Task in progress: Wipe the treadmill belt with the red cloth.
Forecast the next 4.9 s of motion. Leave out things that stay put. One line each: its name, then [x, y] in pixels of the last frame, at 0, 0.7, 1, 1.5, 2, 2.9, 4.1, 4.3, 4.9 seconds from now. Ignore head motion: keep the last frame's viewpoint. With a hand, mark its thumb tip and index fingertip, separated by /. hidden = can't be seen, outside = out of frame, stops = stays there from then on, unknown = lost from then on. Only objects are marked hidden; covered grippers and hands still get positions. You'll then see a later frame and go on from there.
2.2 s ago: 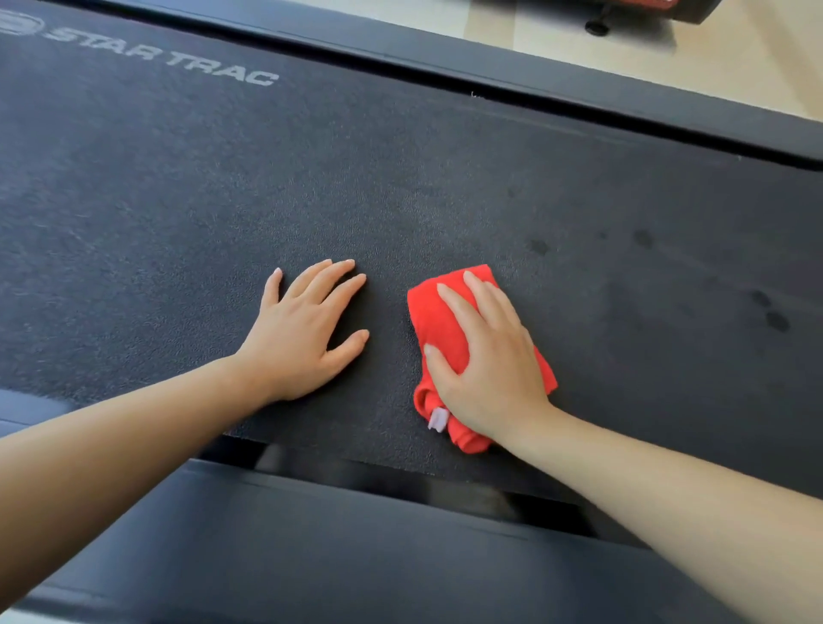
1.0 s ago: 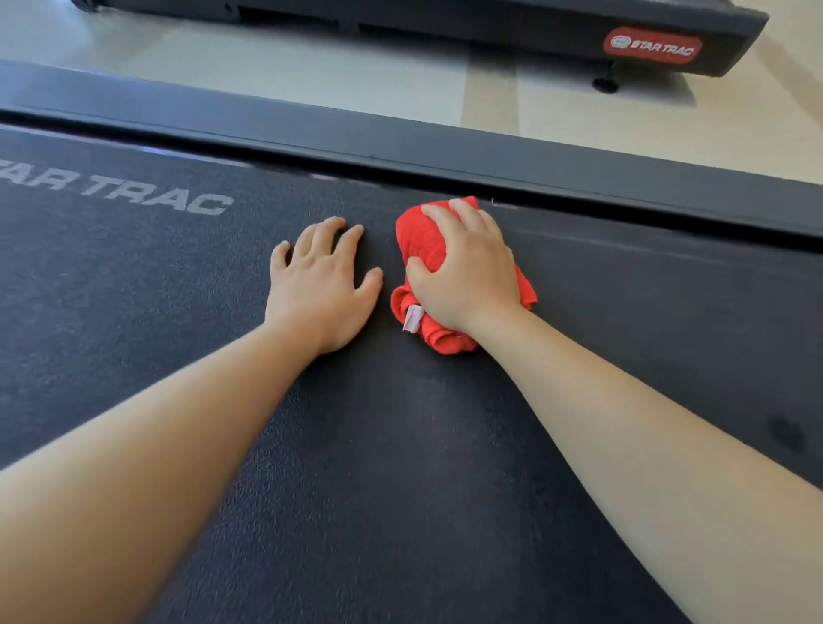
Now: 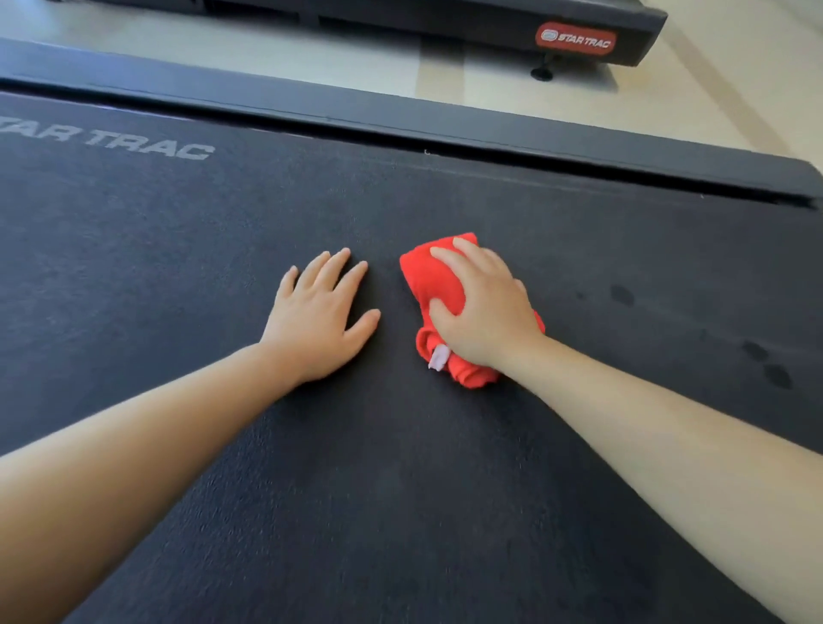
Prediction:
red cloth: [458, 306] [507, 371] [522, 389] [533, 360] [505, 267] [508, 272] [526, 201] [528, 196] [589, 268]
left hand: [375, 308]/[361, 256] [384, 345]/[367, 282] [391, 355]/[368, 289] [447, 377]/[444, 317] [440, 251]/[442, 217] [431, 236]/[419, 202] [492, 232]/[481, 199] stops
right hand: [437, 295]/[437, 244] [481, 357]/[489, 300] [495, 378]/[501, 315] [504, 343]/[517, 291] [480, 249]/[493, 208] [492, 267]/[490, 217] [507, 186]/[511, 152] [509, 186]/[512, 148] [567, 254]/[579, 214]

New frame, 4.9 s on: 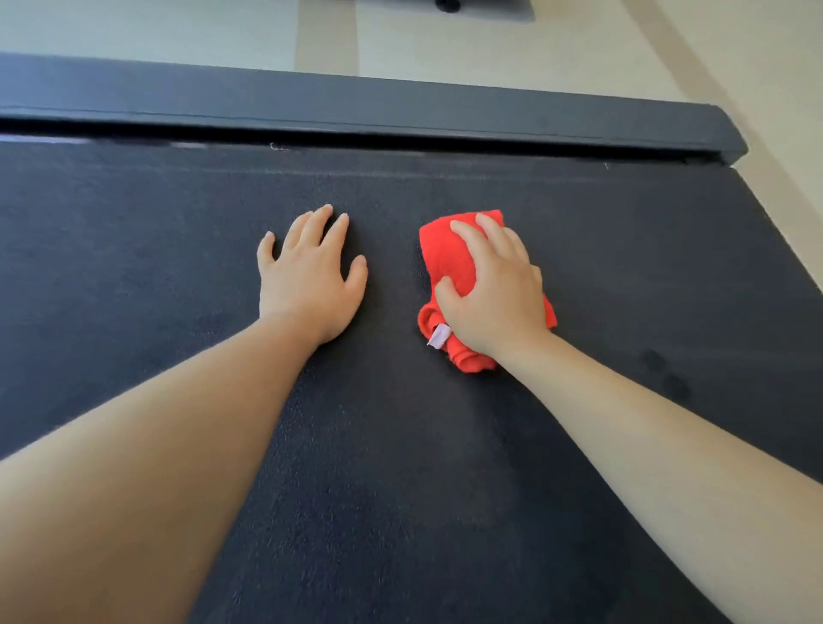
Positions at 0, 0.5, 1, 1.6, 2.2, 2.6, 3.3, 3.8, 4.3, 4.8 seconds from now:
red cloth: [473, 288] [491, 324] [517, 470] [539, 488] [568, 366] [523, 264] [632, 381] [620, 335] [624, 329] [558, 211]
left hand: [356, 257]/[340, 214] [380, 333]/[358, 280] [387, 481]/[368, 409] [405, 500]/[373, 429] [488, 386]/[478, 324] [463, 282]/[443, 228] [459, 282]/[441, 232] [545, 388]/[513, 323] [544, 305]/[531, 255] [513, 244]/[491, 199]
right hand: [446, 275]/[457, 221] [464, 324]/[459, 262] [477, 471]/[472, 393] [499, 489]/[499, 406] [541, 356]/[541, 293] [504, 257]/[493, 204] [608, 381]/[595, 313] [597, 327]/[601, 270] [598, 317]/[599, 262] [535, 199]/[537, 156]

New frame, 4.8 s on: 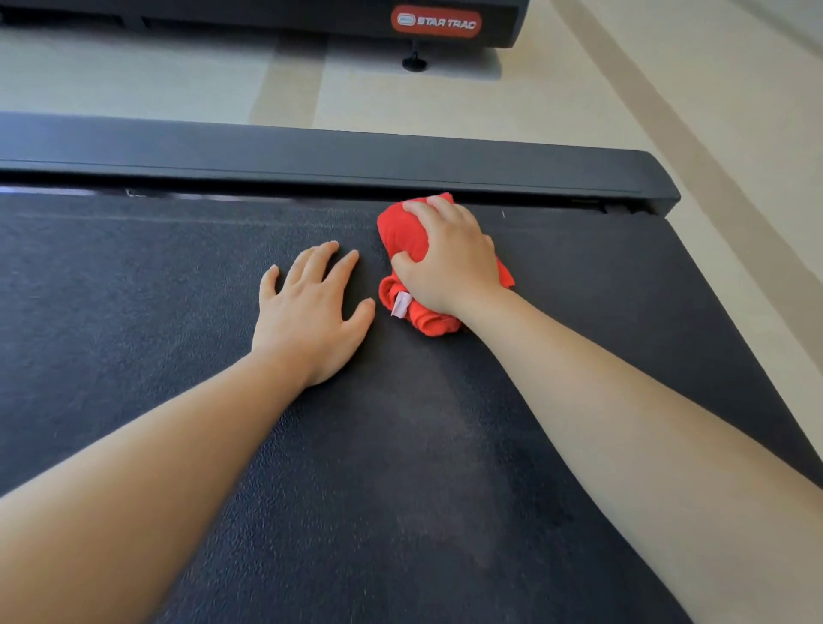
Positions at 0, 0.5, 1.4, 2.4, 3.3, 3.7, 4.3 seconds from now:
red cloth: [432, 262] [480, 440] outside [563, 422] [565, 339] [571, 344] [672, 495]
left hand: [367, 298]/[353, 248] [353, 334]/[341, 286] [286, 565]/[286, 476] [465, 355]/[450, 298] [455, 315]/[436, 268] [457, 327]/[439, 282] outside/[558, 553]
right hand: [398, 248]/[406, 203] [444, 433]/[450, 354] outside [531, 403]/[544, 336] [539, 333]/[535, 270] [542, 331]/[550, 273] [638, 496]/[617, 414]

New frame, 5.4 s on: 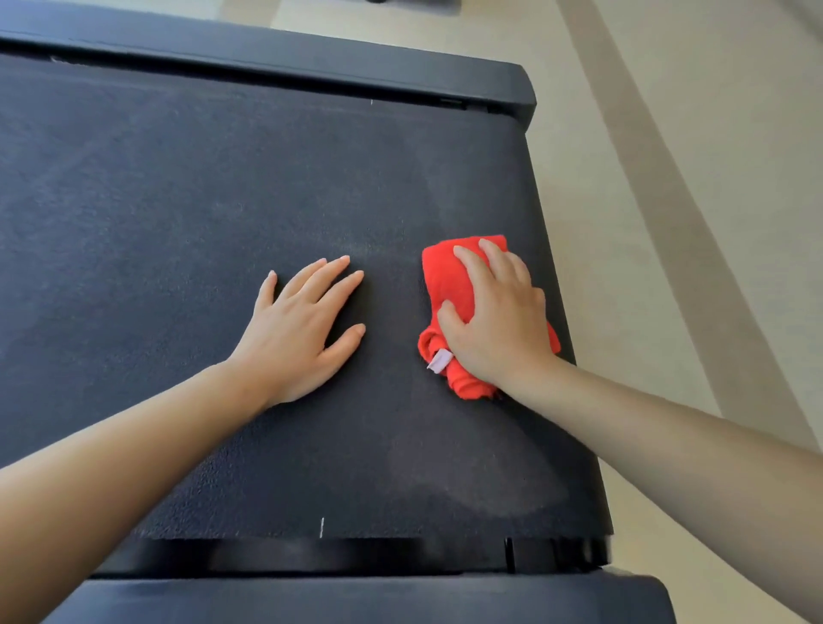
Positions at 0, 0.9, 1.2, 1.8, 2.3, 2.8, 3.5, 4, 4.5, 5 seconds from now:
red cloth: [476, 315] [422, 144] [424, 141] [483, 207] [472, 139] [504, 196] [469, 329] [527, 446] [526, 354] [519, 330]
left hand: [361, 321]/[357, 269] [370, 152]/[355, 121] [370, 151]/[356, 122] [420, 160]/[410, 136] [427, 164]/[416, 134] [426, 163]/[416, 138] [380, 347]/[389, 299] [407, 342]/[409, 298] [441, 340]/[444, 292] [442, 339]/[446, 292]
right hand: [446, 300]/[460, 248] [397, 130]/[398, 95] [399, 132]/[405, 94] [460, 192]/[469, 153] [450, 122]/[462, 91] [492, 183]/[500, 143] [434, 321]/[450, 259] [509, 452]/[510, 369] [503, 350]/[522, 286] [479, 321]/[505, 251]

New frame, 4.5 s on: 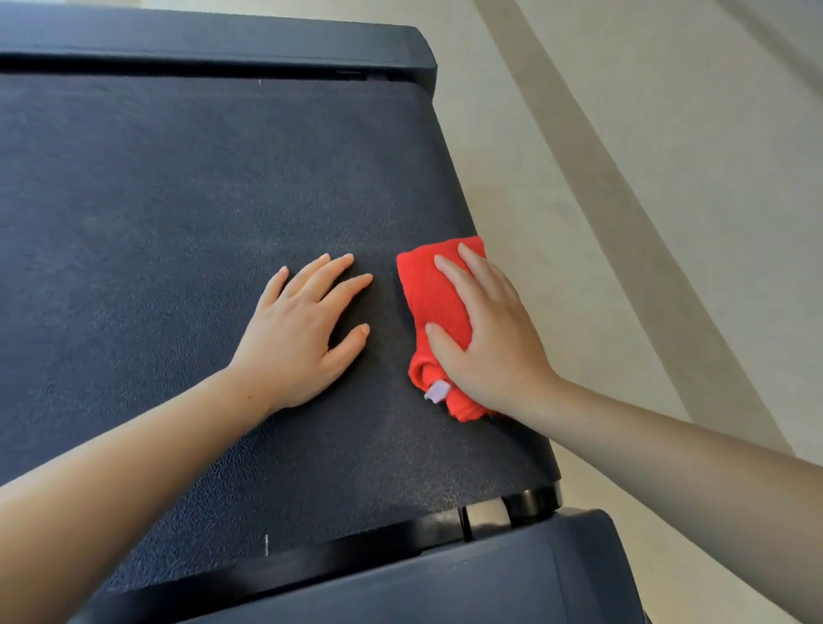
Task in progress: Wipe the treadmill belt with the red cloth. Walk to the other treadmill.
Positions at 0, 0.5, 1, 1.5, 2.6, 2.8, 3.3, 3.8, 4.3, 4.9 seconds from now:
red cloth: [455, 324] [446, 302] [519, 350] outside hidden hidden hidden hidden hidden outside
left hand: [366, 326]/[366, 275] [366, 325]/[368, 275] [417, 307]/[424, 265] outside/[778, 350] unknown
right hand: [432, 325]/[441, 257] [405, 299]/[419, 223] [505, 342]/[514, 282] outside unknown

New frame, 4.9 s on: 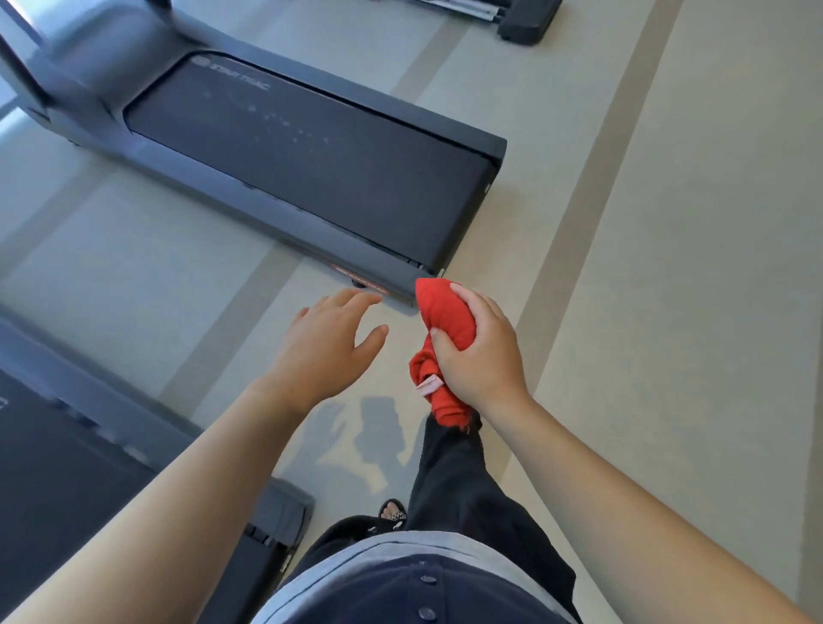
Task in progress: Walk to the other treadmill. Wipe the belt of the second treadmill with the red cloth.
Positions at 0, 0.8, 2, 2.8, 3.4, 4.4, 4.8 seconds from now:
red cloth: [445, 349] [449, 118] [429, 207] [456, 185] [462, 174] [449, 170] [446, 191]
left hand: [384, 322]/[380, 295] [418, 108]/[415, 99] [416, 195]/[422, 188] [443, 172]/[445, 159] [443, 170]/[446, 158] [426, 171]/[430, 159] [435, 178]/[443, 169]
right hand: [434, 324]/[448, 279] [444, 103]/[453, 81] [423, 199]/[434, 189] [450, 177]/[460, 166] [455, 168]/[465, 155] [442, 164]/[452, 153] [441, 183]/[450, 172]

